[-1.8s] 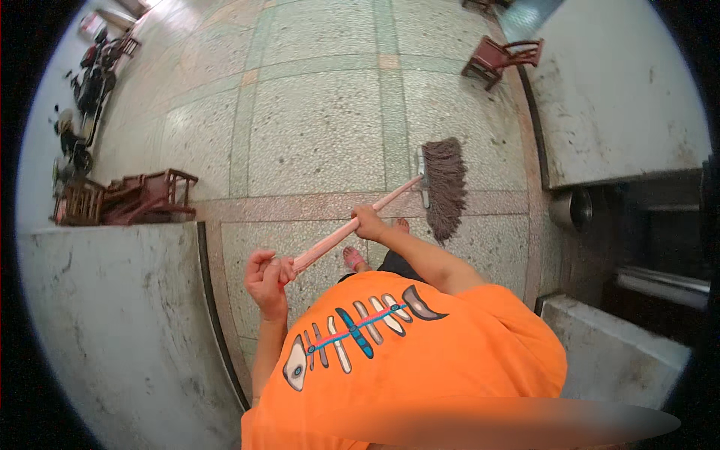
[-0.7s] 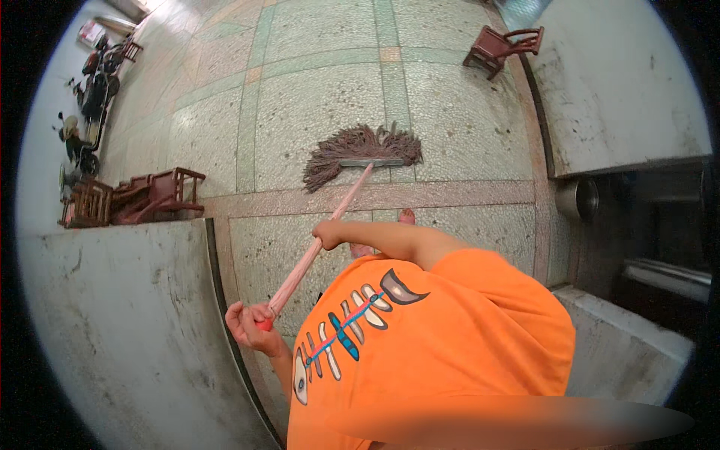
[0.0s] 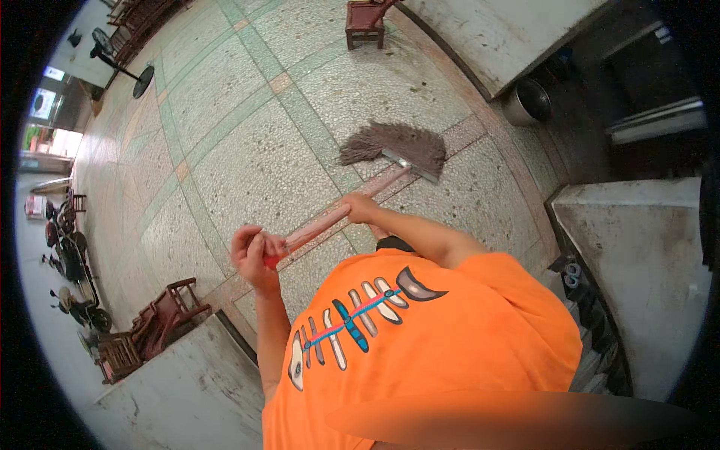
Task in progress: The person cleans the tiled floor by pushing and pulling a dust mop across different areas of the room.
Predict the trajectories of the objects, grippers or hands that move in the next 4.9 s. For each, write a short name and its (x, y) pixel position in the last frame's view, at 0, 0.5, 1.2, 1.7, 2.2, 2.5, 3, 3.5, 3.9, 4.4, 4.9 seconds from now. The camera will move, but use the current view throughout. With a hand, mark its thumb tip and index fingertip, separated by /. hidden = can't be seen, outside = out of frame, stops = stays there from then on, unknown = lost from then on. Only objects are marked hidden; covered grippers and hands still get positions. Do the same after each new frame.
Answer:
string mop with pink handle: (403, 170) (455, 199) (373, 152) (280, 172) (275, 182) (295, 142) (374, 62) (437, 83) (401, 101) (295, 129) (225, 205)
left hand: (258, 239)/(258, 229) (345, 171)/(351, 165) (245, 227)/(249, 228) (212, 340)/(218, 340) (238, 379)/(244, 376) (223, 332)/(227, 330) (259, 142)/(262, 143) (324, 96)/(326, 99) (276, 119)/(280, 120) (204, 245)/(206, 243) (230, 356)/(233, 354)
right hand: (349, 215)/(346, 212) (401, 203)/(405, 201) (339, 201)/(337, 196) (286, 259)/(283, 256) (291, 288)/(289, 286) (289, 252)/(287, 249) (336, 130)/(336, 127) (391, 128)/(391, 123) (361, 148)/(361, 143) (293, 195)/(288, 194) (269, 272)/(266, 271)

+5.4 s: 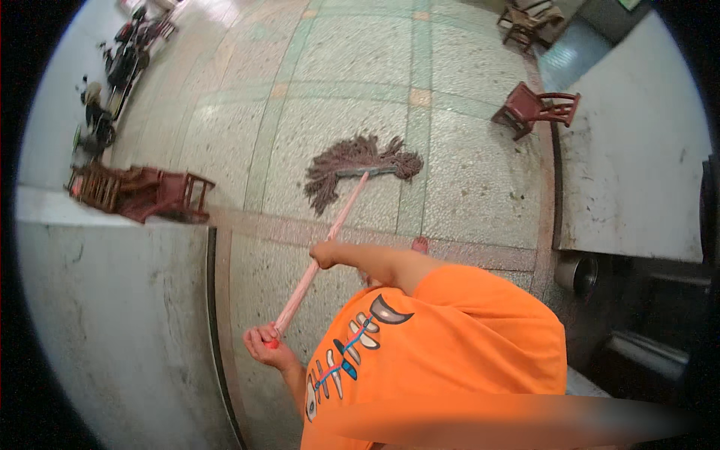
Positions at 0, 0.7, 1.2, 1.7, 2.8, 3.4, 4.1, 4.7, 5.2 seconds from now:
string mop with pink handle: (363, 178) (474, 136) (489, 90) (522, 70) (554, 80) (555, 76) (577, 48) (529, 67) (498, 93)
small red wooden chair: (532, 108) (532, 108) (532, 108) (532, 108) (536, 115) (545, 161) stops
left hand: (254, 333)/(258, 332) (355, 138)/(358, 138) (417, 3)/(420, 6) outside (535, 13)/(534, 15) (534, 10)/(533, 12) (557, 9)/(554, 1) (525, 20)/(512, 6) (497, 141)/(486, 154)
right hand: (323, 264)/(319, 260) (460, 191)/(458, 188) (531, 194)/(528, 196) (547, 157)/(547, 159) (551, 137)/(550, 138) (568, 194)/(567, 196) (540, 143)/(535, 148) (476, 94)/(466, 105) (450, 152)/(449, 159)

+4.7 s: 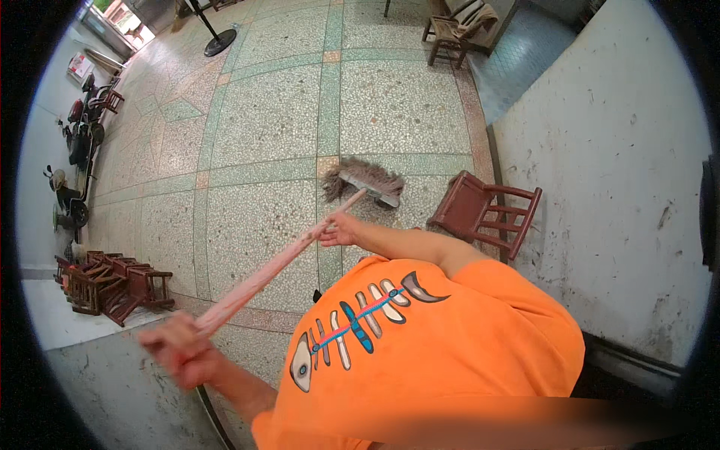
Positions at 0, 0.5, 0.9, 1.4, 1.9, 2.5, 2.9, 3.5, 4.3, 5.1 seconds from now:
string mop with pink handle: (360, 195) (370, 187) (392, 157) (453, 88) (453, 95) (403, 154) (416, 138) (461, 86) (383, 107) (303, 130)
left hand: (176, 352)/(164, 329) (286, 348)/(283, 353) (306, 310)/(300, 317) (397, 165)/(390, 174) (396, 204)/(393, 198) (314, 286)/(305, 283) (306, 272)/(296, 269) (400, 165)/(392, 165) (330, 239)/(328, 234) (325, 288)/(326, 287)
right hand: (325, 217)/(322, 226) (321, 273)/(325, 276) (338, 247)/(340, 249) (407, 151)/(408, 142) (408, 176)/(408, 162) (349, 259)/(344, 253) (349, 235)/(344, 231) (420, 147)/(420, 139) (352, 200)/(347, 189) (319, 229)/(306, 224)

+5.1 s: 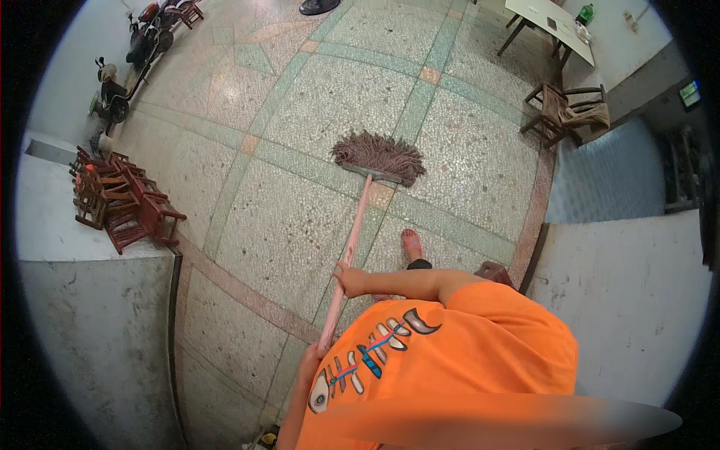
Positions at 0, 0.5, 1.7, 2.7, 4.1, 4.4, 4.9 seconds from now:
string mop with pink handle: (369, 180) (385, 86) (376, 171) (446, 63) (427, 149) (456, 125) (502, 82)
left hand: (331, 356)/(331, 352) (364, 195)/(361, 195) (315, 347)/(313, 344) (376, 144)/(371, 139) (314, 299)/(310, 293) (318, 223)/(319, 214) (417, 121)/(413, 116)
right hand: (345, 292)/(334, 279) (402, 218)/(392, 204) (338, 298)/(333, 295) (397, 133)/(392, 122) (353, 260)/(345, 259) (375, 200)/(363, 197) (443, 128)/(438, 113)

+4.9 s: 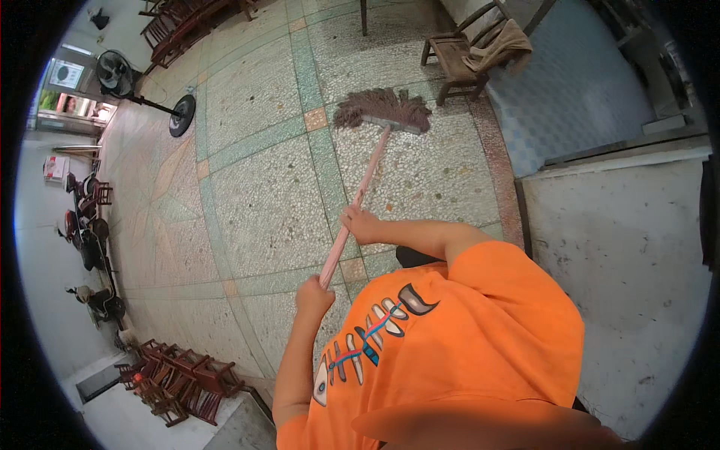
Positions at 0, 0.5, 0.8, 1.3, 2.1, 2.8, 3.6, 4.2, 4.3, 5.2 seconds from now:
string mop with pink handle: (386, 132) (392, 86) (379, 107) (371, 187) (358, 126) (364, 37) (356, 98) (372, 43) (374, 30) (376, 17)
left hand: (326, 292)/(320, 282) (359, 220)/(350, 218) (345, 273)/(337, 273) (363, 382)/(363, 383) (345, 317)/(341, 319) (357, 154)/(352, 156) (302, 274)/(295, 275) (311, 167)/(306, 167) (318, 138)/(314, 139) (307, 123)/(307, 122)
right hand: (358, 234)/(344, 222) (378, 206)/(368, 194) (361, 229)/(362, 229) (363, 289)/(369, 290) (349, 229)/(351, 230) (356, 140)/(355, 138) (334, 216)/(326, 216) (341, 136)/(335, 129) (346, 113)/(339, 104) (339, 86)/(334, 91)

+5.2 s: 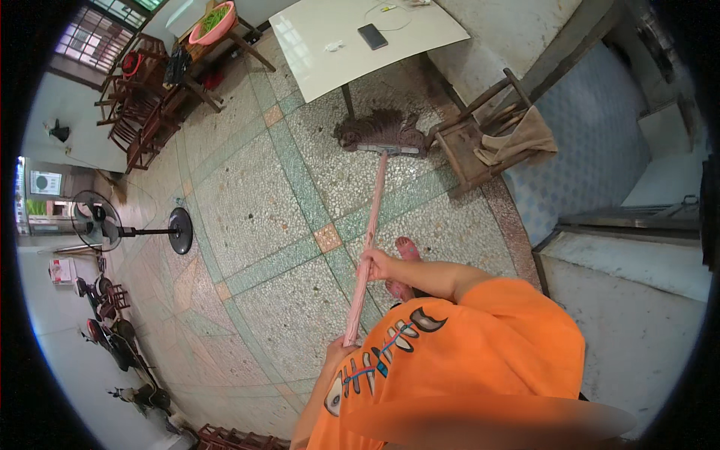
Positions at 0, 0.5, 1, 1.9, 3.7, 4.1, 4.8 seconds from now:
string mop with pink handle: (384, 157) (375, 127) (375, 170) (377, 90) (364, 89) (375, 90) (361, 201)
left hand: (357, 346)/(354, 338) (362, 356)/(358, 349) (368, 317)/(365, 316) (382, 137)/(381, 138) (367, 130)/(367, 132) (380, 167)/(378, 169) (357, 386)/(355, 379)
right hand: (363, 259)/(358, 263) (361, 276)/(361, 275) (359, 268)/(359, 265) (380, 137)/(378, 142) (385, 153)/(384, 153) (397, 204)/(395, 205) (355, 296)/(357, 294)

